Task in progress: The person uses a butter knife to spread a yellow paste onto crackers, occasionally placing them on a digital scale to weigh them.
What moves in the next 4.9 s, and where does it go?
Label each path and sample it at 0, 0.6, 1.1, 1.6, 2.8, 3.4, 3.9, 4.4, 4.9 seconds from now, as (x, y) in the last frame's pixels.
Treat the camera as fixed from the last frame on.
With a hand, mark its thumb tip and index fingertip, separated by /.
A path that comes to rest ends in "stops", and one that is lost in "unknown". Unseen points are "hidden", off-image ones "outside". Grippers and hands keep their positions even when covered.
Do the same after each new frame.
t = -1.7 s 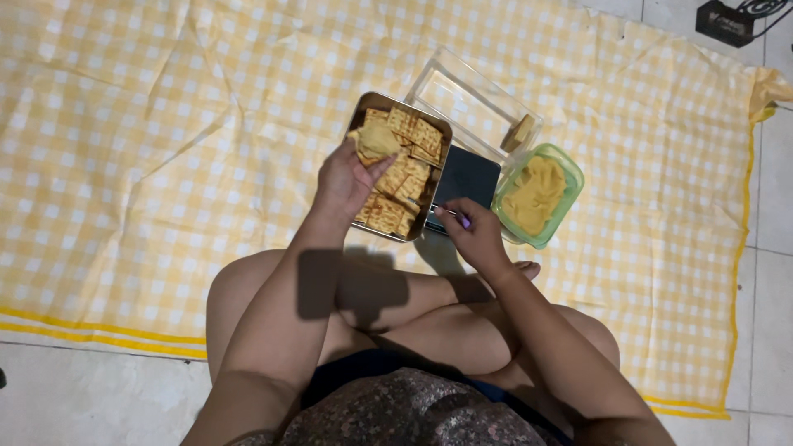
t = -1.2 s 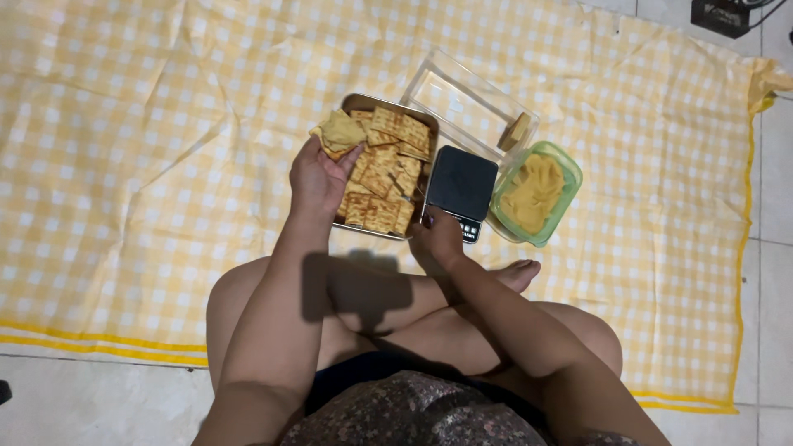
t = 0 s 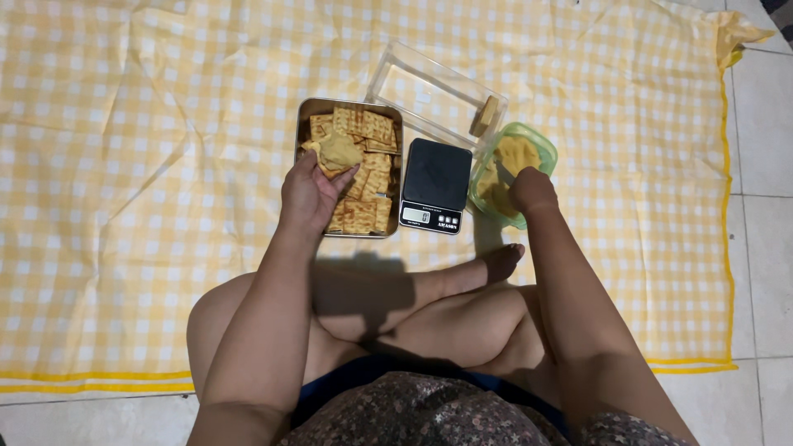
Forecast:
butter knife with purple handle: (514, 183) (501, 179) (497, 188) (522, 194) (430, 179) (431, 197) (421, 203) (433, 200) (424, 224)
cracker spread with yellow paste: (335, 154) (334, 154) (337, 152) (348, 157) (361, 162) (371, 167) (377, 179) (378, 175) (379, 172)
left hand: (311, 151)/(327, 142) (315, 152)/(327, 143) (316, 151)/(328, 142) (322, 152)/(341, 146) (340, 159)/(361, 155) (347, 161)/(356, 159) (359, 168)/(367, 168) stops
right hand: (514, 189)/(522, 192) (456, 198)/(495, 192) (481, 196)/(497, 200) (516, 191)/(524, 203) (453, 202)/(429, 178) (437, 201)/(431, 194) (427, 205)/(426, 224) (438, 207)/(436, 206) (423, 218)/(422, 236)

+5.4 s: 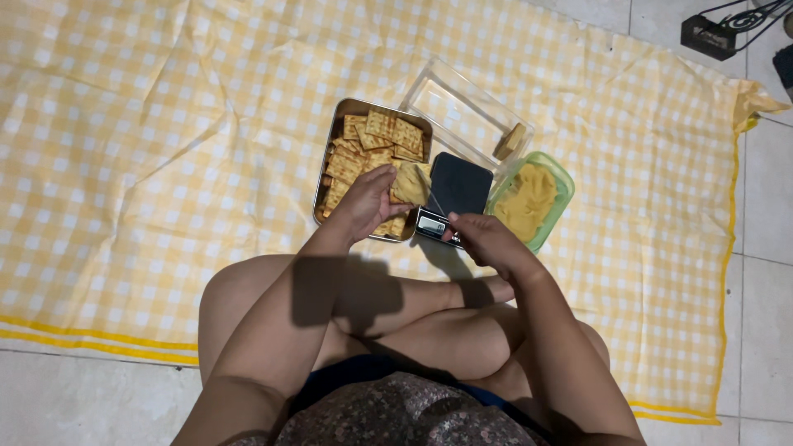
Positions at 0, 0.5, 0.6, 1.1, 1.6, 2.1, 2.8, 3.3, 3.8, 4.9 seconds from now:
butter knife with purple handle: (446, 217) (452, 217) (455, 218) (439, 201) (387, 213) (434, 195) (464, 189) (459, 186) (461, 181) (463, 179)
cracker spread with yellow paste: (409, 183) (403, 175) (403, 177) (346, 137) (344, 135) (360, 142) (401, 182) (403, 182) (411, 187) (430, 179)
plain square cracker: (389, 221) (389, 221) (389, 221) (389, 221) (377, 222) (406, 203) (418, 187) (414, 183) (413, 186) (430, 188)
left hand: (392, 172)/(403, 171) (385, 166)/(394, 165) (384, 167)/(393, 165) (315, 136)/(336, 127) (309, 130)/(333, 124) (323, 136)/(350, 130) (388, 163)/(408, 165) (376, 153)/(402, 166) (422, 189)/(411, 179) (428, 204)/(423, 177)
right hand: (450, 213)/(451, 239) (457, 221)/(462, 242) (450, 226)/(465, 240) (424, 209)/(428, 211) (381, 224)/(382, 204) (422, 199)/(424, 194) (431, 192)/(439, 191) (426, 186)/(434, 186) (419, 189)/(439, 181) (428, 200)/(440, 172)

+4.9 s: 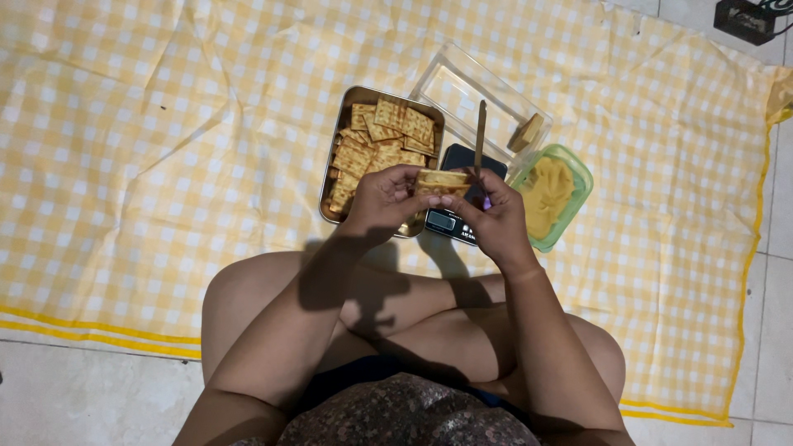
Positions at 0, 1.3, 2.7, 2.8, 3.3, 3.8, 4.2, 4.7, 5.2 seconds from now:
butter knife with purple handle: (478, 177) (483, 176) (483, 203) (483, 202) (491, 196) (486, 196) (466, 208) (457, 220) (452, 229)
cracker spread with yellow paste: (442, 177) (439, 172) (404, 165) (404, 165) (409, 175) (413, 179) (404, 171) (400, 168) (399, 162)
plain square cracker: (442, 188) (438, 183) (395, 163) (395, 164) (402, 173) (405, 177) (397, 169) (392, 167) (390, 161)
left hand: (440, 204)/(435, 175) (438, 197)/(429, 170) (396, 154)/(395, 161) (397, 155)/(396, 161) (404, 165)/(405, 166) (405, 170)/(412, 169) (401, 166)/(406, 164) (394, 160)/(397, 158) (389, 155)/(392, 155)
right hand: (440, 199)/(453, 170) (446, 192)/(456, 174) (472, 207)/(470, 188) (471, 208)/(469, 190) (482, 199)/(479, 183) (482, 202)/(477, 183) (459, 211)/(457, 192) (451, 226)/(448, 206) (455, 240)/(441, 226)

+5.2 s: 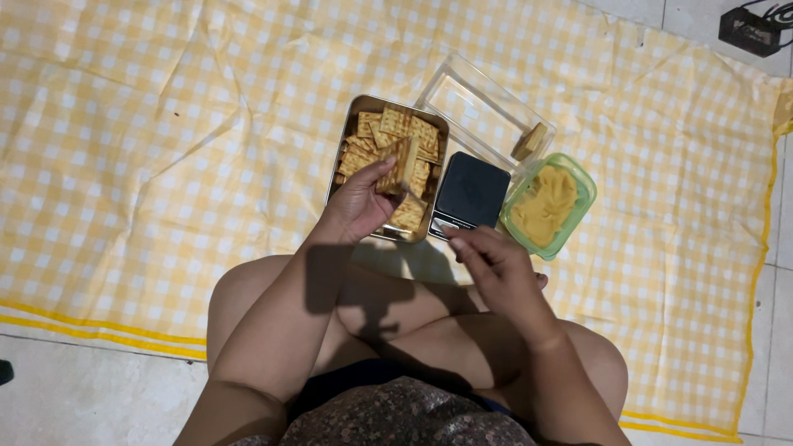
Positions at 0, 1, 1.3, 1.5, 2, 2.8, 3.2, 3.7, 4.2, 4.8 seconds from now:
butter knife with purple handle: (452, 233) (478, 211) (470, 212) (467, 214) (477, 208) (473, 210) (459, 215) (447, 225) (455, 222) (447, 217)
right hand: (455, 244)/(442, 230) (473, 221)/(469, 212) (480, 212)/(465, 218) (476, 214)/(462, 220) (478, 206)/(470, 204) (468, 208)/(463, 204) (460, 214)/(453, 209) (449, 230)/(441, 225) (457, 222)/(449, 223) (441, 221)/(445, 216)

